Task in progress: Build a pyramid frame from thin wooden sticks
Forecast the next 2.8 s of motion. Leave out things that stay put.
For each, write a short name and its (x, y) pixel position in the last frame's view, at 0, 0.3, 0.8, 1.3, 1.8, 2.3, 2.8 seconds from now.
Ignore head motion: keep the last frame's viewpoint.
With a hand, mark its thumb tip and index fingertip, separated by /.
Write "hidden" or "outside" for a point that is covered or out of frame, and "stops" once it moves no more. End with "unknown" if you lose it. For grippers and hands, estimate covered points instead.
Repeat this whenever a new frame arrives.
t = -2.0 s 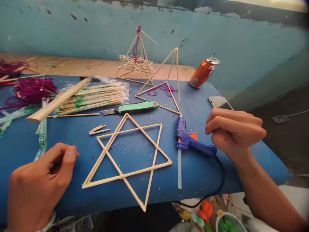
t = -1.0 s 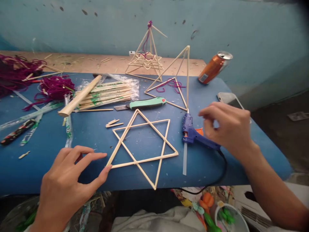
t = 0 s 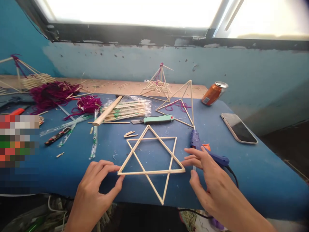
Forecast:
six-pointed star of wooden sticks: (153, 157) (141, 168) (111, 177) (101, 160) (111, 154) stops
bundle of thin wooden sticks: hidden hidden hidden hidden hidden (127, 108) (136, 123)
left hand: (120, 174)/(119, 172) (104, 192)/(102, 192) unknown
right hand: (194, 171)/(184, 150) (183, 177)/(174, 158) (150, 184)/(142, 162) (132, 164)/(126, 151) (133, 116)/(129, 117) (128, 109)/(127, 109) (140, 133)/(148, 145)

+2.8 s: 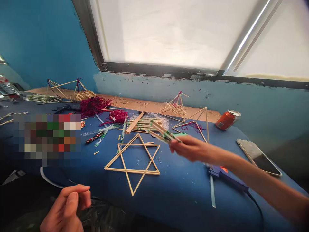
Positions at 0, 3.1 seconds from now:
bundle of thin wooden sticks: (165, 134) outside
left hand: (78, 190)/(86, 194) outside
right hand: (169, 142)/(173, 154) outside

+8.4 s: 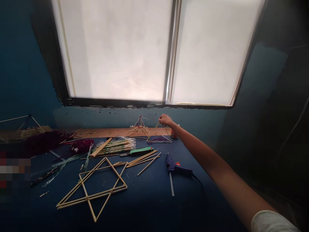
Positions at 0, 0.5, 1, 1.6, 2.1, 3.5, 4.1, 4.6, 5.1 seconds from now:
six-pointed star of wooden sticks: (98, 184) (98, 184) (98, 184) (98, 187) (91, 189) (78, 183) stops
bundle of thin wooden sticks: (143, 160) (143, 160) (143, 160) (143, 160) (143, 160) (147, 159) (150, 155) (148, 155) (146, 150)
blue hot glue gun: (175, 168) (175, 168) (175, 168) (175, 168) (175, 168) (175, 168) (176, 158) (170, 155) (170, 155)
right hand: (157, 123)/(159, 122) (158, 120)/(160, 120) (125, 177)/(123, 175) (124, 179)/(128, 183) (113, 183)/(119, 185) (146, 227)/(141, 225) (179, 163)/(177, 159) (172, 140)/(169, 140) (168, 138)/(165, 140)

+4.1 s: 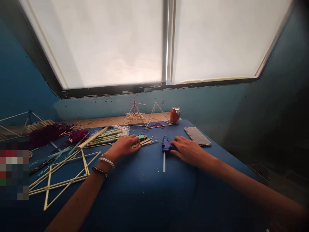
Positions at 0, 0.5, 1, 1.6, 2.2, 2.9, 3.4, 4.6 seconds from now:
bundle of thin wooden sticks: (144, 143) (140, 143) (139, 140) (147, 130) (141, 135) (137, 133) (135, 135) (142, 138)
blue hot glue gun: (169, 146) (161, 144) stops
left hand: (139, 146)/(139, 146) (135, 148)/(135, 146) (134, 145)/(133, 144) (150, 121)/(150, 129) (145, 128)/(151, 132) (143, 125)/(141, 134) (145, 127)/(143, 133) unknown
right hand: (171, 152)/(171, 147) (163, 127)/(160, 127) (159, 125)/(157, 127) (147, 117)/(145, 123) (142, 126)/(141, 131) (142, 125)/(145, 129) (142, 124)/(145, 129) (143, 123)/(148, 132)

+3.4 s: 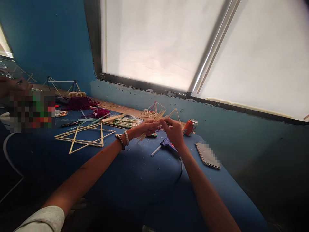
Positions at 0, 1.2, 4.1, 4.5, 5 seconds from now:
bundle of thin wooden sticks: (152, 126) (158, 130) (165, 123) (162, 118) (165, 119)
right hand: (160, 119)/(160, 125) (163, 118)/(163, 129) (164, 117)/(161, 124) (162, 118)/(166, 129) (168, 115)/(168, 124)

